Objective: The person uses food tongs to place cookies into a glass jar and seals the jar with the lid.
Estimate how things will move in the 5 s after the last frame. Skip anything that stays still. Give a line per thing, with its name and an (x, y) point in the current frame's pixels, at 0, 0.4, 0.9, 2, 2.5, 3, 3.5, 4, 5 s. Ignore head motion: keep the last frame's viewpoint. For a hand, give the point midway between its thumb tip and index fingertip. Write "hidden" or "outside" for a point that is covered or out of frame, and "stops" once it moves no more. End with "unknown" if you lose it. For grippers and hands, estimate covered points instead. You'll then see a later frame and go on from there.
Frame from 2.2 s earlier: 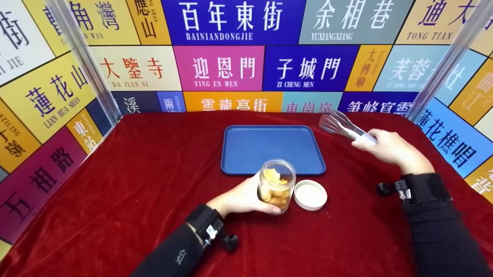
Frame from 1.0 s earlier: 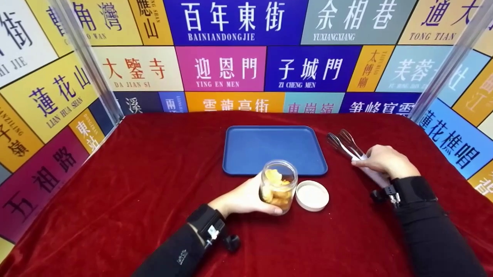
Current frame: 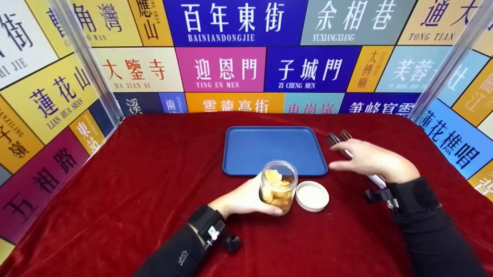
round white jar lid: (312, 195) (312, 195) (311, 197) (317, 173) (316, 172) (316, 171) (312, 162) (293, 161) (281, 170)
right hand: (334, 156) (314, 187) (312, 199) (315, 171) (313, 171) (311, 170) (307, 160) (292, 158) (275, 170)

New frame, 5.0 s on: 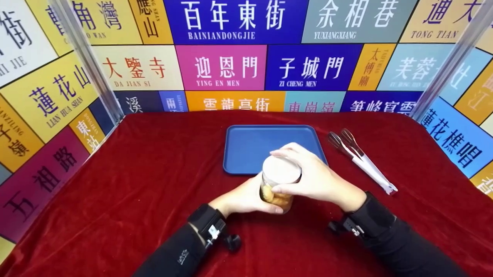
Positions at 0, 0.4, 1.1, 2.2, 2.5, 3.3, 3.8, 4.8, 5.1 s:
right hand: (275, 169) (281, 163) (284, 170) (286, 173) (285, 165) (287, 169) stops

